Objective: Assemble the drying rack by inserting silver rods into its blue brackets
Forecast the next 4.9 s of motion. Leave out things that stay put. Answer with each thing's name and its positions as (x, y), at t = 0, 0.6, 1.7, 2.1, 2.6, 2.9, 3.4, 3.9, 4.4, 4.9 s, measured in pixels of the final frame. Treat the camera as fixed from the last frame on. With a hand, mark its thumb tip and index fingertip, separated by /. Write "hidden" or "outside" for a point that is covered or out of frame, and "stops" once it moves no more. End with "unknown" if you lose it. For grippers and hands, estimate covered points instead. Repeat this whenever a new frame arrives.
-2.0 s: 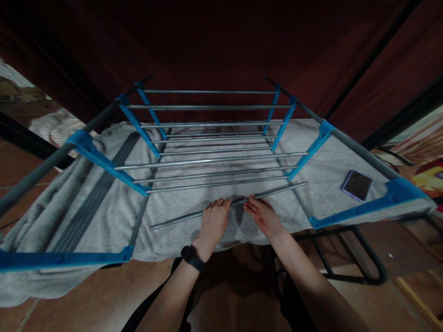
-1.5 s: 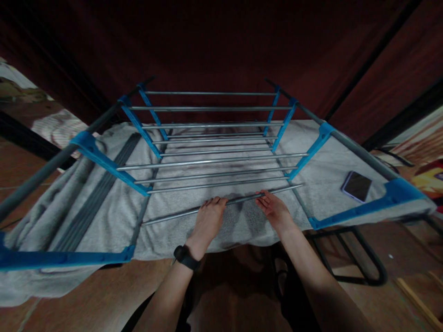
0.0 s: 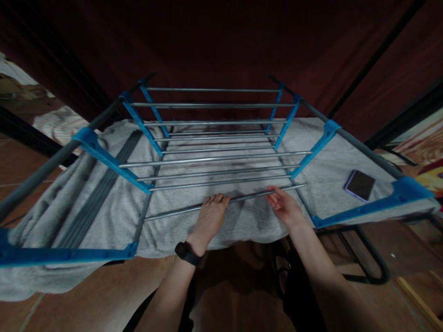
silver metal rod: (228, 201) (240, 201) (264, 191) (258, 188) (252, 192) (245, 194) (237, 196) stops
left hand: (222, 206)/(231, 201) (230, 208)/(238, 203) (204, 197)/(202, 197) (196, 185)/(193, 185) (205, 188)/(205, 190) (219, 192)/(217, 195) (226, 195)/(224, 200) (234, 199)/(236, 203) (235, 207)/(242, 199) (228, 206)/(235, 200)
right hand: (274, 189)/(276, 188) (259, 196)/(262, 195) (284, 190)/(286, 188) (279, 191)/(281, 187) (272, 192)/(275, 190) (265, 193)/(269, 192) (257, 197)/(261, 195) stops

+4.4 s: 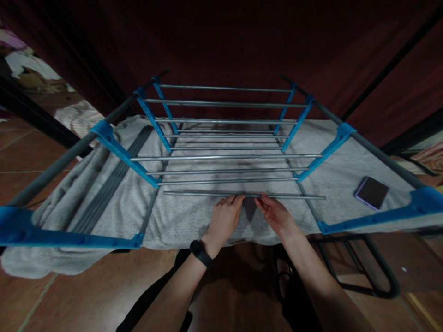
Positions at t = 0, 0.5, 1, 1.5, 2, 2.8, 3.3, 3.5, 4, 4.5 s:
silver metal rod: (244, 196) (242, 198) (243, 199) (240, 197) (238, 197) (236, 198) (234, 199) (234, 200) stops
left hand: (239, 206)/(247, 199) (233, 204)/(239, 199) (232, 206)/(239, 203) (229, 204)/(236, 199) (227, 203)/(236, 198) (228, 203)/(237, 198) (230, 204)/(239, 199) (232, 205)/(241, 199) stops
right hand: (262, 197)/(268, 196) (261, 197)/(265, 197) (263, 196)/(263, 196) (271, 195)/(272, 193) (279, 192)/(274, 192) (267, 194)/(269, 194) (264, 196)/(265, 196) (261, 197)/(264, 197) (256, 201)/(260, 198) (255, 201)/(259, 198)

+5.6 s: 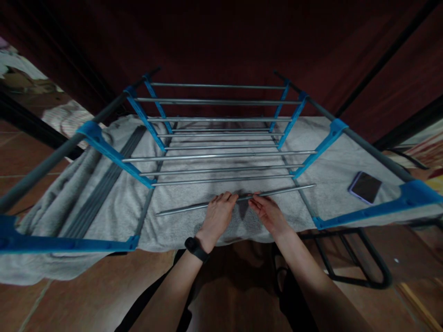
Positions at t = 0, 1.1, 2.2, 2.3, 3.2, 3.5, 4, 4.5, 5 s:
silver metal rod: (237, 199) (254, 190) (239, 189) (239, 189) (236, 191) (235, 191) (233, 191) (229, 185) (206, 181)
left hand: (231, 204)/(238, 199) (204, 194)/(208, 189) (184, 181)/(182, 182) (189, 180)/(188, 182) (210, 185)/(206, 187) (217, 187)/(214, 189) (225, 189)/(221, 188) (217, 183)/(214, 181) (229, 186)/(232, 183)
right hand: (254, 197)/(258, 196) (272, 190)/(277, 189) (267, 190)/(271, 188) (266, 190)/(270, 189) (261, 193)/(264, 191) (259, 193)/(261, 191) (257, 193)/(257, 192) (275, 190)/(276, 187) (265, 189)/(263, 188)

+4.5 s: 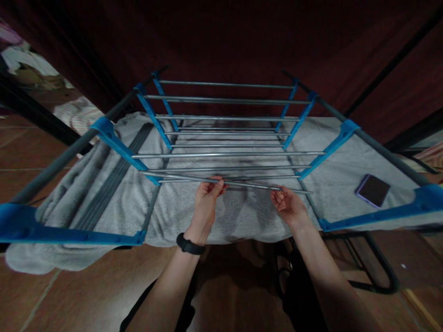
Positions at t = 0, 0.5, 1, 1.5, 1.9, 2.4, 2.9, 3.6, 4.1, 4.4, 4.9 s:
silver metal rod: (235, 184) (212, 179) (206, 174) (169, 163) (218, 155) (247, 155) (241, 179) (227, 190) (232, 194) stops
left hand: (224, 182)/(221, 180) (236, 184)/(240, 181) (229, 180)/(234, 173) (180, 170)/(193, 150) (234, 184)/(237, 167) (225, 186)/(232, 166) (222, 190)/(228, 180) (220, 194)/(226, 189) (221, 199)/(225, 195) (220, 200)/(223, 197) (219, 202)/(222, 200)
right hand: (281, 190)/(282, 187) (271, 188)/(269, 188) (265, 189)/(258, 193) (258, 195)/(252, 193) (244, 202)/(238, 203) (255, 195)/(250, 196) (262, 191)/(258, 191) (275, 190)/(275, 187) (276, 191)/(277, 188) stops

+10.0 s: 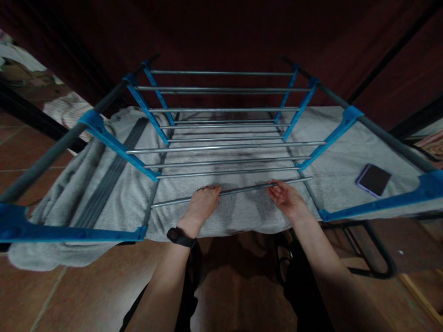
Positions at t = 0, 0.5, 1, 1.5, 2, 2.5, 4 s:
right hand: (276, 184)/(278, 181) (277, 184)/(279, 181) (278, 184)/(279, 181) (278, 184)/(278, 180) (279, 184)/(278, 180) (282, 183)/(284, 179) (303, 180)/(303, 179)

